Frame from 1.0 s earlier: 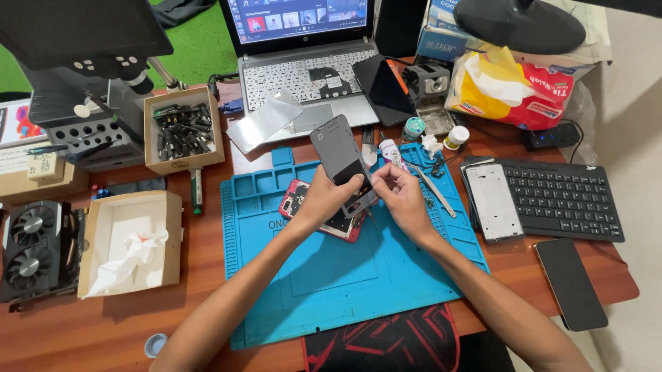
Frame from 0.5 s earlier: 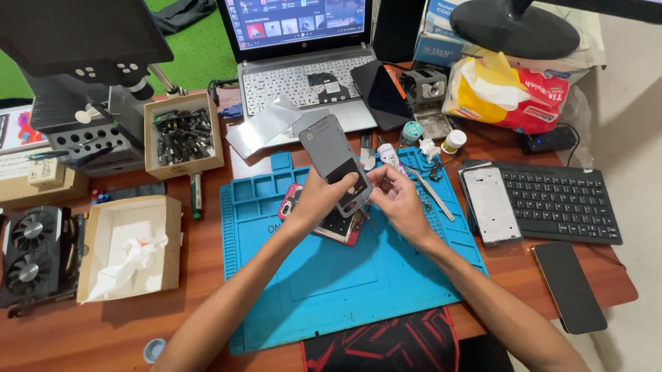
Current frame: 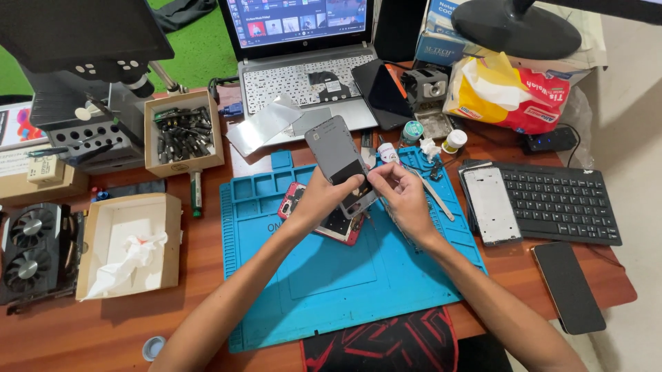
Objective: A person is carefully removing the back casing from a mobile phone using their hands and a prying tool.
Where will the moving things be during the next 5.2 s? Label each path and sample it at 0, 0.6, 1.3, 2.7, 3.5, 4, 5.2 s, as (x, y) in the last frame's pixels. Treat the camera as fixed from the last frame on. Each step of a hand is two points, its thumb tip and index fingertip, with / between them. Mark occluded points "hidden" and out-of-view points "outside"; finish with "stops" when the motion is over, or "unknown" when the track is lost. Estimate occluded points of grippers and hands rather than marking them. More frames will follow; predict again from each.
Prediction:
gray phone panel with black section: (340, 165) (337, 169) (338, 167) (338, 172) (344, 178) (350, 182) (348, 182)
left hand: (367, 175)/(355, 164) (371, 154)/(340, 149) (365, 162)/(350, 149) (360, 162)/(350, 155) (369, 170)/(353, 163) (371, 175)/(369, 172) (371, 175)/(366, 168)

